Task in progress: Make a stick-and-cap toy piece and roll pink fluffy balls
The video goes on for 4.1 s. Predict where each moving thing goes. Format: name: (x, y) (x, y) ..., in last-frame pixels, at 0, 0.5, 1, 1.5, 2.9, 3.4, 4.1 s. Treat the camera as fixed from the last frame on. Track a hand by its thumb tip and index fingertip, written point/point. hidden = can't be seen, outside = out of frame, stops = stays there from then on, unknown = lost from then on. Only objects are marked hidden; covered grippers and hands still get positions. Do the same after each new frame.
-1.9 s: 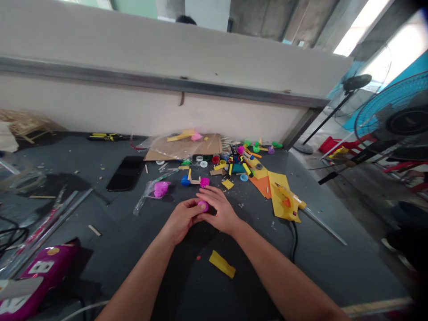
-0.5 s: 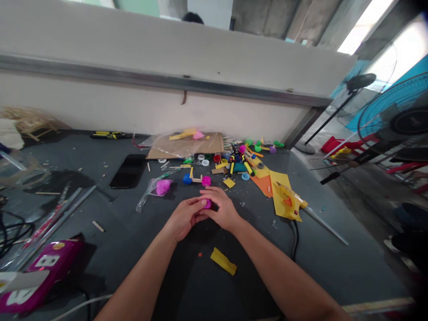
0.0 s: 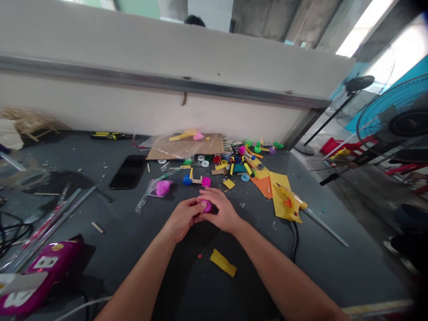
small pink clay ball: (207, 206) (206, 206) (208, 206) (207, 206) (206, 202) (204, 203) (218, 188)
left hand: (209, 204)/(209, 202) (208, 205)/(209, 202) (208, 204)/(209, 202) (208, 204)/(209, 203) (202, 197)/(205, 201) (208, 203)/(207, 201) (199, 195)/(200, 194)
right hand: (199, 216)/(198, 199) (200, 215)/(200, 200) (200, 213)/(200, 201) (199, 215)/(200, 202) (203, 208)/(202, 194) (202, 211)/(199, 197) (217, 191)/(218, 182)

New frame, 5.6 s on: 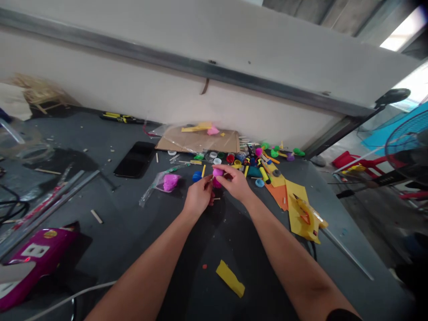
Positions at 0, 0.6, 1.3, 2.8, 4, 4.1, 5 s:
small pink clay ball: (217, 172) (214, 173) (214, 173) (228, 162) (221, 204) stops
left hand: (213, 182)/(214, 176) (211, 183)/(215, 178) (211, 183)/(216, 179) (211, 187)/(213, 185) (221, 200)/(222, 205) stops
right hand: (218, 176)/(213, 166) (213, 178)/(208, 168) (213, 178)/(208, 169) (233, 156)/(227, 159) (217, 212)/(217, 198) stops

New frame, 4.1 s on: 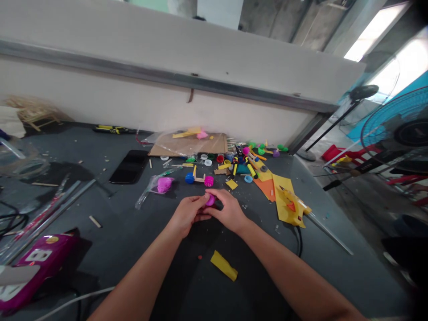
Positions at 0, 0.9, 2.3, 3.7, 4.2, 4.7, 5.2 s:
small pink clay ball: (210, 200) (211, 201) (204, 175) (204, 177) (214, 177) (225, 178) (218, 190)
left hand: (210, 196)/(212, 201) (213, 196)/(212, 203) (203, 187)/(208, 183) (203, 184)/(208, 184) (203, 184)/(208, 180) (204, 186)/(207, 183) (217, 191)/(217, 189)
right hand: (206, 209)/(205, 193) (208, 208)/(205, 195) (204, 177)/(196, 173) (208, 178)/(199, 173) (216, 184)/(212, 175) (227, 174)/(223, 168) (221, 188)/(217, 181)

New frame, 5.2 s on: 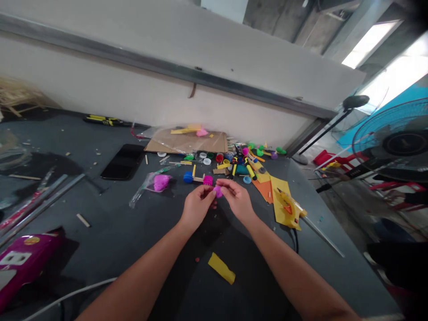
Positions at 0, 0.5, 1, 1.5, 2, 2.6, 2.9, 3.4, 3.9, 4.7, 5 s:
right hand: (222, 188)/(218, 181) (220, 193)/(217, 185) (214, 202)/(214, 186) (214, 201)/(214, 187) (213, 199)/(214, 188) (211, 203)/(212, 187) (211, 205)/(212, 185) (213, 202)/(212, 187) (213, 204)/(215, 189) stops

